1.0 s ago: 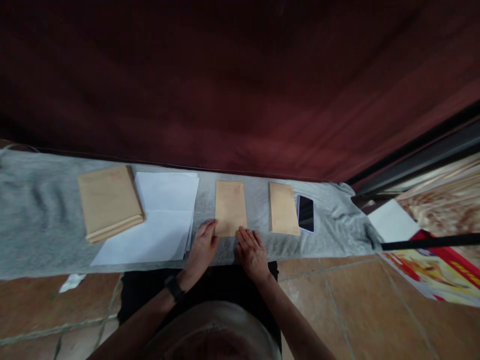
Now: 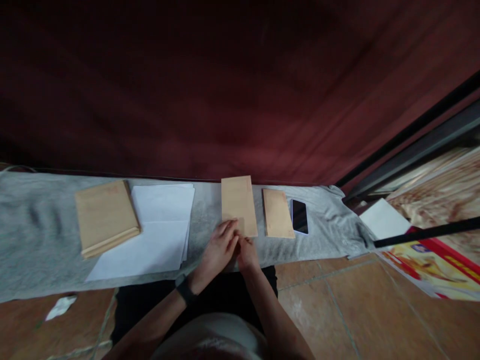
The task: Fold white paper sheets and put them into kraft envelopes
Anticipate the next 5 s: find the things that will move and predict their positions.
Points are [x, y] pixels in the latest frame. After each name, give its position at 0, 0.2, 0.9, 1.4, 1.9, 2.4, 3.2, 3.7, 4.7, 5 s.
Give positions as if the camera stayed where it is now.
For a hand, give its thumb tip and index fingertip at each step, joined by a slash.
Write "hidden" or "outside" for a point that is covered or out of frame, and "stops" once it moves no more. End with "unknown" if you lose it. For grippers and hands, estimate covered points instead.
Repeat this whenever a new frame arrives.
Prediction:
kraft envelope: [239, 206] [236, 214] stops
left hand: [235, 237]/[240, 223] [227, 246]/[237, 234] [216, 252]/[229, 239] [242, 210]/[246, 200] [243, 215]/[248, 206] [240, 234]/[249, 224] [236, 263]/[241, 253] [239, 265]/[245, 247] [236, 266]/[241, 247] [228, 266]/[233, 246]
right hand: [238, 232]/[228, 233] [235, 234]/[225, 232] [242, 247]/[236, 238] [236, 251]/[234, 237] [237, 252]/[234, 238] [242, 254]/[235, 244] [235, 241]/[230, 231] [235, 213]/[238, 201] [243, 243]/[241, 230] [248, 245]/[246, 236]

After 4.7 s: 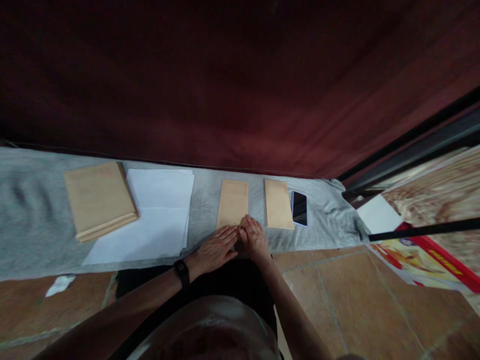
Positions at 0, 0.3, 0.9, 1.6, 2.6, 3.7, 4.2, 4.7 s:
kraft envelope: [233, 204] [233, 205] [232, 204] hidden [278, 204] stops
left hand: [236, 254]/[241, 236] [227, 254]/[233, 235] [227, 253]/[232, 234] [227, 253]/[232, 235] [227, 253]/[233, 235] [225, 252]/[231, 235] [179, 259]/[166, 235] [172, 246]/[175, 236]

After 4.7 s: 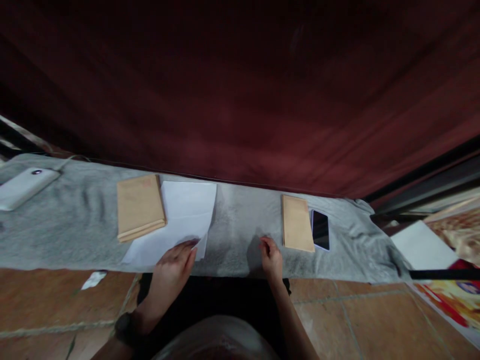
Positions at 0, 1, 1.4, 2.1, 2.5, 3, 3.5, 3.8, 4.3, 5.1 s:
white paper sheet: [179, 219] [243, 221] stops
left hand: [194, 255]/[196, 245] [242, 256]/[243, 243] [243, 233]/[246, 220] [254, 218]/[257, 207] [245, 205]/[242, 193] [239, 207]/[236, 195] [240, 207]/[236, 194] [240, 207]/[236, 195] [243, 232]/[247, 220] [221, 266]/[231, 251]
right hand: [260, 245]/[261, 241] [267, 238]/[265, 231] [251, 232]/[251, 220] [248, 235]/[253, 220] [249, 234]/[254, 220] [243, 206]/[245, 198] [259, 200]/[267, 192] [246, 226]/[250, 212] [248, 236]/[252, 222] [260, 257]/[262, 240]

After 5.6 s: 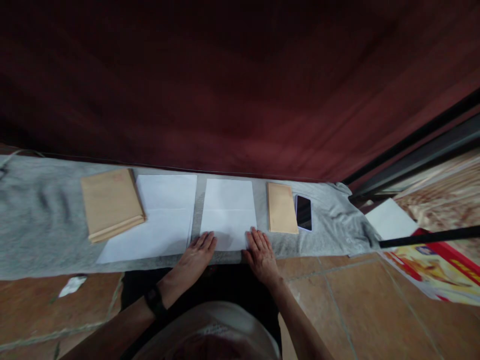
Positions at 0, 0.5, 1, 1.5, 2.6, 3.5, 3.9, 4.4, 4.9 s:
white paper sheet: [229, 212] [228, 222] [229, 218] [230, 208] stops
left hand: [201, 252]/[217, 242] [199, 259]/[208, 250] [201, 236]/[201, 238] [206, 209]/[205, 214] [210, 203]/[207, 205] [209, 205]/[208, 194] [232, 211]/[234, 201] [235, 211]/[236, 198] [225, 206]/[225, 194]
right hand: [247, 252]/[248, 234] [258, 253]/[249, 247] [256, 241]/[252, 241] [256, 214]/[253, 220] [254, 208]/[257, 205] [232, 215]/[236, 202] [234, 215]/[236, 203] [235, 215]/[236, 202] [235, 208]/[239, 199]

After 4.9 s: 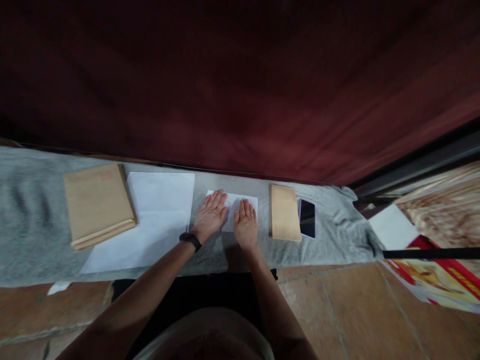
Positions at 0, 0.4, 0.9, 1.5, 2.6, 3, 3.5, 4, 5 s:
white paper sheet: [230, 212] [230, 212] [232, 213] [233, 212] [232, 218] [219, 203] [226, 220] [231, 221] [229, 223]
left hand: [225, 210]/[226, 196] [223, 210]/[225, 196] [222, 208]/[217, 193] [230, 223]/[229, 207] [216, 221]/[207, 203] [196, 216]/[196, 215] [239, 252]/[243, 247] [227, 235]/[229, 221] [237, 243]/[236, 223]
right hand: [236, 213]/[241, 202] [229, 210]/[232, 199] [244, 212]/[252, 201] [245, 212]/[254, 201] [241, 202]/[237, 202] [257, 197]/[259, 187] [248, 224]/[245, 218] [254, 216]/[253, 206] [258, 226]/[257, 213]

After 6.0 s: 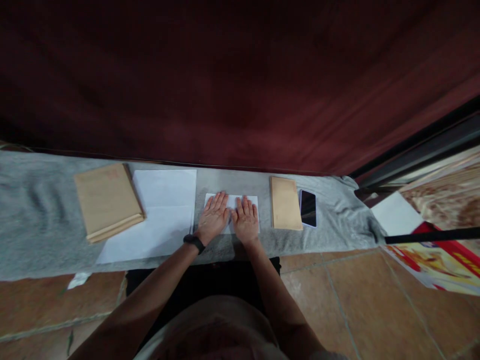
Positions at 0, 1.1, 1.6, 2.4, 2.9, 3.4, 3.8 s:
left hand: [227, 211]/[227, 197] [222, 212]/[213, 196] [228, 229]/[222, 211] [223, 230]/[216, 212] [221, 231]/[218, 212] [219, 246]/[229, 228] [213, 250]/[230, 236]
right hand: [234, 212]/[239, 199] [242, 215]/[251, 202] [243, 215]/[253, 202] [242, 200]/[242, 195] [254, 202]/[252, 203] [252, 225]/[250, 224] [238, 228]/[232, 220]

